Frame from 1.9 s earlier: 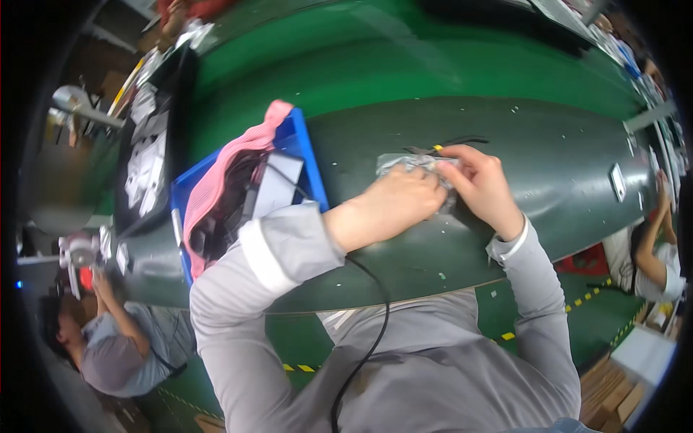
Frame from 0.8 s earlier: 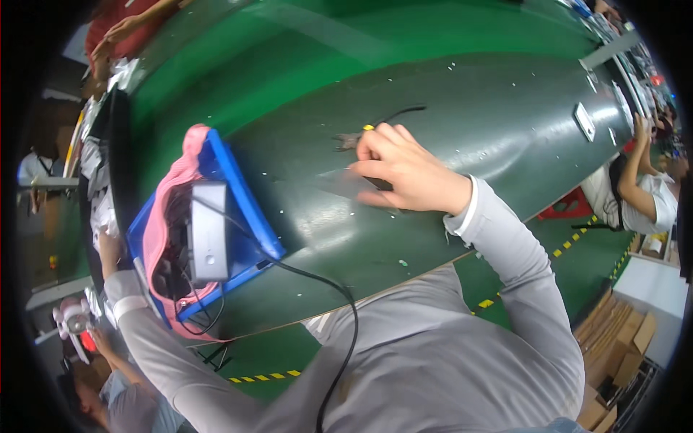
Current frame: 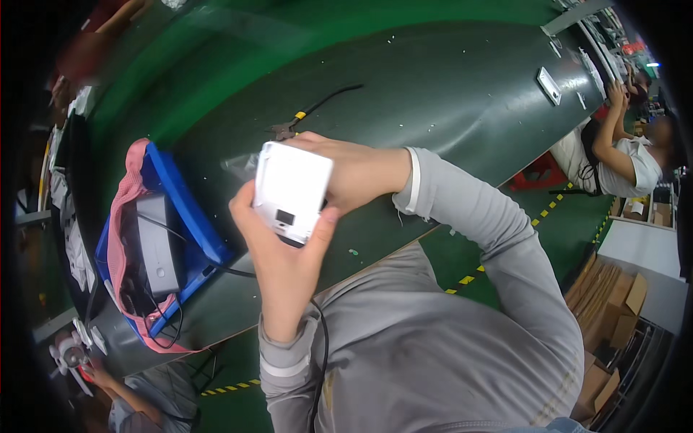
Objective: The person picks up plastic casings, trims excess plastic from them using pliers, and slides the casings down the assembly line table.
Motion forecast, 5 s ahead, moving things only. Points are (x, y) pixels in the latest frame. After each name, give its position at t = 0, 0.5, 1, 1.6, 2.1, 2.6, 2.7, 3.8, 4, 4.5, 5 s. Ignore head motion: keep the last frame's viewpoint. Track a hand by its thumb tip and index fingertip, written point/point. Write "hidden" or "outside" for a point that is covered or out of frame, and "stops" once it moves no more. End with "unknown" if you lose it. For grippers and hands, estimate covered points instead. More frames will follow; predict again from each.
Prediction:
clear plastic bag: (243, 166) (266, 142) (258, 160) (250, 181) (256, 186) (252, 189) (242, 207) (125, 306) (128, 313) (98, 322) (75, 329)
white plastic casing: (291, 192) (274, 202) (257, 178) (317, 147) (329, 109) (315, 206) (300, 228) (113, 305) (115, 311) (64, 299) (86, 270)
left hand: (329, 211)/(260, 179) (330, 232)/(225, 184) (294, 190)/(231, 171) (260, 193)/(250, 196) (272, 189)/(264, 172) (282, 214)/(282, 192) (272, 233)/(268, 212) (110, 307)/(113, 309) (114, 316)/(117, 320) (68, 306)/(77, 304) (65, 336)/(68, 341)
right hand: (307, 212)/(273, 189) (307, 195)/(296, 185) (291, 143)/(288, 148) (327, 124)/(314, 114) (344, 79)/(325, 73) (302, 189)/(280, 168) (290, 220)/(247, 178) (287, 210)/(284, 204) (285, 215)/(282, 209) (123, 326)/(120, 317) (154, 288)/(147, 275)

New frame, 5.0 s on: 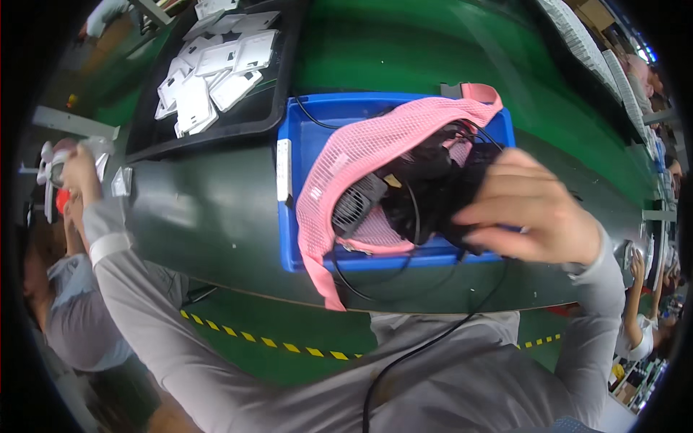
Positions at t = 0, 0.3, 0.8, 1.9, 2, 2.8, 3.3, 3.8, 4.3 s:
clear plastic bag: (95, 149) (116, 178) (120, 183) (113, 202) (117, 207) (103, 201) hidden hidden hidden
white plastic casing: hidden hidden hidden hidden hidden hidden hidden (644, 269) (629, 239)
left hand: (78, 145)/(76, 154) (96, 165)/(95, 168) (115, 161)/(110, 164) (115, 206)/(115, 206) (121, 202)/(121, 202) (125, 195)/(114, 197) (109, 202)/(101, 214) (323, 346)/(268, 308) (561, 270)/(568, 265)
right hand: (480, 238)/(474, 217) (620, 205)/(618, 194) (632, 240)/(632, 231) (290, 183)/(278, 168) (229, 187)/(220, 176) (110, 196)/(108, 177) (124, 217)/(113, 208) (624, 244)/(633, 239) (607, 239)/(611, 237)

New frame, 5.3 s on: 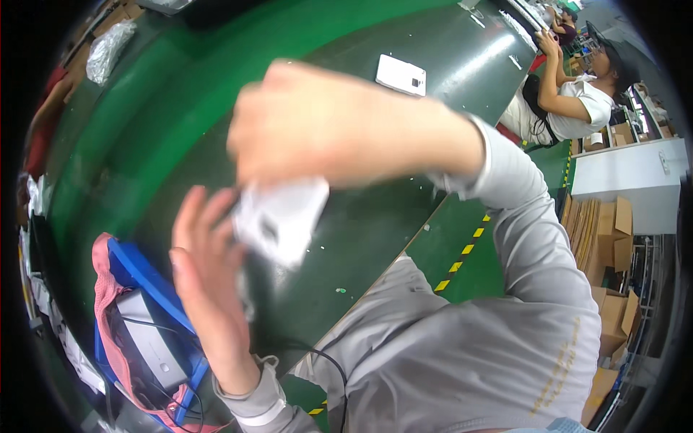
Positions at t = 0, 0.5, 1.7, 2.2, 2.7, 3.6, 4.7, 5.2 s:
pliers with black and yellow handles: (251, 180) (251, 180) (217, 170) (233, 314) (236, 316) (246, 323) (433, 59) (281, 137)
white plastic casing: (279, 219) (250, 255) (133, 300) (155, 304) (163, 297) (159, 311) hidden hidden
white plastic casing: (402, 75) (402, 75) (402, 75) (402, 75) (402, 75) (402, 75) (399, 75) (219, 200)
left hand: (172, 238)/(200, 191) (224, 252)/(220, 190) (102, 360)/(84, 246) (124, 375)/(106, 239) (127, 363)/(120, 226) (145, 386)/(114, 268) unknown
right hand: (271, 183)/(268, 165) (440, 255)/(446, 254) (238, 200)/(207, 202) (248, 350)/(232, 321) (248, 352)/(260, 322) (251, 352)/(242, 324) (425, 71)/(434, 64) (263, 167)/(265, 149)

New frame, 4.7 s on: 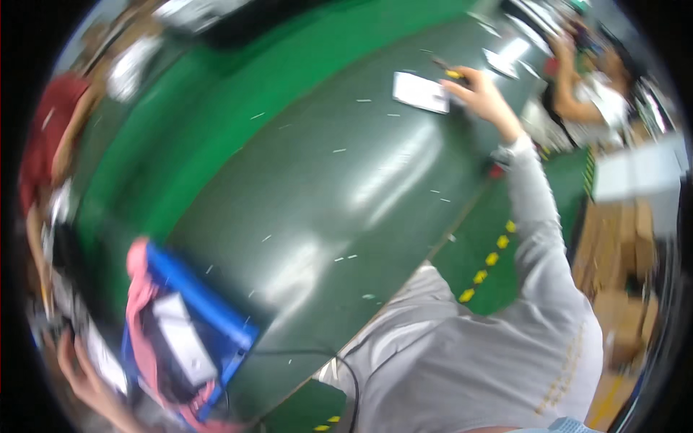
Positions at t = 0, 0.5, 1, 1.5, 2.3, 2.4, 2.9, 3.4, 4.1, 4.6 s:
pliers with black and yellow handles: (452, 74) (318, 159) (270, 155) (271, 312) (268, 310) (269, 310) (266, 314) stops
white plastic casing: (420, 92) (260, 220) (178, 309) (204, 302) stops
left hand: (77, 348)/(58, 335) (251, 306)/(215, 216) (149, 329)/(169, 240) (162, 347)/(193, 231) (167, 342)/(199, 232) (167, 342)/(197, 231) (167, 345)/(194, 231) stops
right hand: (444, 87)/(452, 79) (301, 186)/(303, 169) (256, 177)/(249, 190) (281, 344)/(307, 322) (281, 343)/(294, 321) (286, 342)/(285, 323) (281, 348)/(285, 326) (280, 349)/(283, 328) (275, 348)/(289, 321) (274, 347)/(295, 318)

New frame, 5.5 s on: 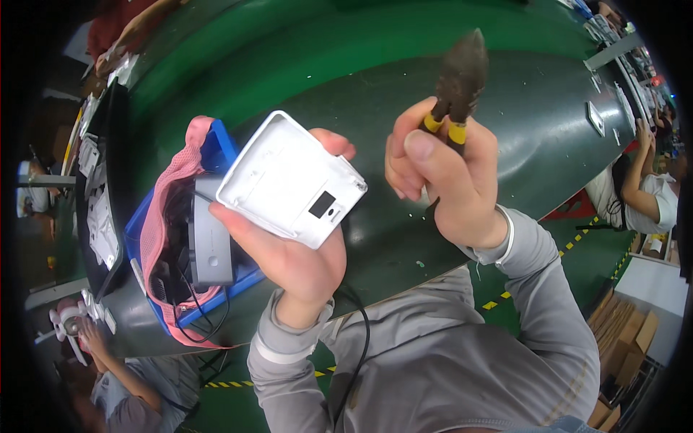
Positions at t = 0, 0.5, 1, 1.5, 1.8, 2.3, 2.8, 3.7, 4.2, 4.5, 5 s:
pliers with black and yellow handles: (448, 121) (420, 143) (538, 142) (599, 127) (549, 101) (534, 76) (381, 91) (417, 95) (412, 113) (414, 117) (429, 97)
white plastic casing: (290, 179) (201, 235) hidden hidden hidden hidden hidden hidden hidden hidden hidden
white plastic casing: hidden hidden (614, 130) (590, 112) (540, 107) (522, 121) (372, 216) (384, 124) (369, 127) (372, 129) (371, 173)
white plastic casing: (596, 118) (596, 118) (596, 118) (583, 117) (527, 115) stops
left hand: (203, 212)/(277, 115) (173, 254)/(186, 175) (108, 187)/(101, 188) (72, 226)/(70, 225) (255, 215)/(240, 193) (384, 200)/(377, 136) (394, 224)/(400, 177) (303, 152)/(295, 165) (205, 196)/(259, 116) (185, 233)/(266, 118) (261, 133)/(367, 143)
right hand: (406, 142)/(395, 142) (408, 157)/(405, 129) (527, 154)/(537, 139) (592, 121)/(595, 131) (547, 109)/(552, 106) (526, 93)/(518, 86) (379, 108)/(382, 95) (399, 109)/(383, 114) (385, 136)/(375, 151) (388, 138)/(376, 154) (397, 123)/(382, 110)

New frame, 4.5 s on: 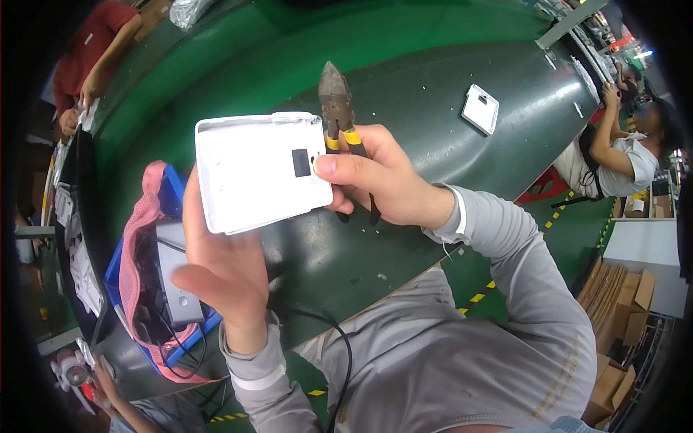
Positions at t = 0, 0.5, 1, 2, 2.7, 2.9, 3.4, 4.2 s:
pliers with black and yellow handles: (342, 135) (354, 112) (350, 100) (303, 194) (278, 260) (277, 262) (277, 260) (281, 256)
white plastic casing: (263, 172) (279, 210) (249, 215) (195, 227) (226, 225) (224, 226) (228, 222) (233, 219)
left hand: (146, 281)/(207, 159) (200, 178)/(301, 169) (182, 181)/(274, 156) (120, 273)/(156, 152) (137, 267)/(204, 141) (136, 269)/(202, 142) (139, 266)/(203, 141) (142, 258)/(212, 140)
right hand: (316, 162)/(312, 179) (324, 146)/(311, 133) (312, 140)/(306, 138) (284, 227)/(289, 243) (275, 296)/(309, 286) (273, 295)/(308, 285) (272, 295)/(311, 277) (280, 288)/(315, 271)

